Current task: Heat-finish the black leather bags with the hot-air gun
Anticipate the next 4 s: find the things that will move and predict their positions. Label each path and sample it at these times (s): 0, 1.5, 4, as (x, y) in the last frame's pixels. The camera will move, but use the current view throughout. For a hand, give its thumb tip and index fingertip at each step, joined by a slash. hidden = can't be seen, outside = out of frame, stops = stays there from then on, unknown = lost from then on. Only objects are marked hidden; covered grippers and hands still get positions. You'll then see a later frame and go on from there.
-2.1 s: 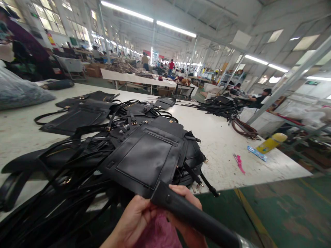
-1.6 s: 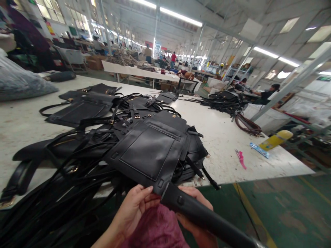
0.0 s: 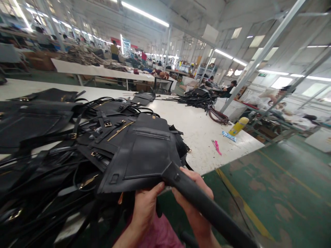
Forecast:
black hot-air gun with grey hose: (199, 196) (191, 196) (162, 128)
black leather bag panel with pocket: (142, 158) (140, 155) (129, 158)
left hand: (165, 182)/(160, 172) (149, 181)/(148, 185) (115, 143)/(117, 142)
right hand: (176, 186)/(181, 175) (173, 194)/(177, 182) (146, 130)/(150, 134)

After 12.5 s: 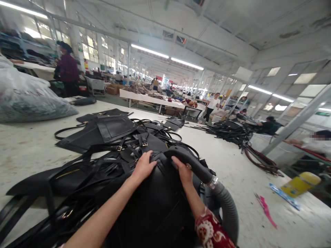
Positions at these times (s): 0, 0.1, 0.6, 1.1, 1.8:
black hot-air gun with grey hose: (190, 161) (192, 171) (178, 159) (178, 166) hidden
black leather bag panel with pocket: (153, 203) (153, 203) (163, 179) (160, 183) (153, 192)
left hand: (156, 164)/(157, 155) (158, 163)/(161, 158) (157, 165)/(161, 154) (156, 165)/(161, 155) (150, 168)/(154, 156)
right hand: (174, 157)/(175, 156) (173, 167)/(176, 160) (162, 157)/(165, 152) (162, 167)/(165, 161) unknown

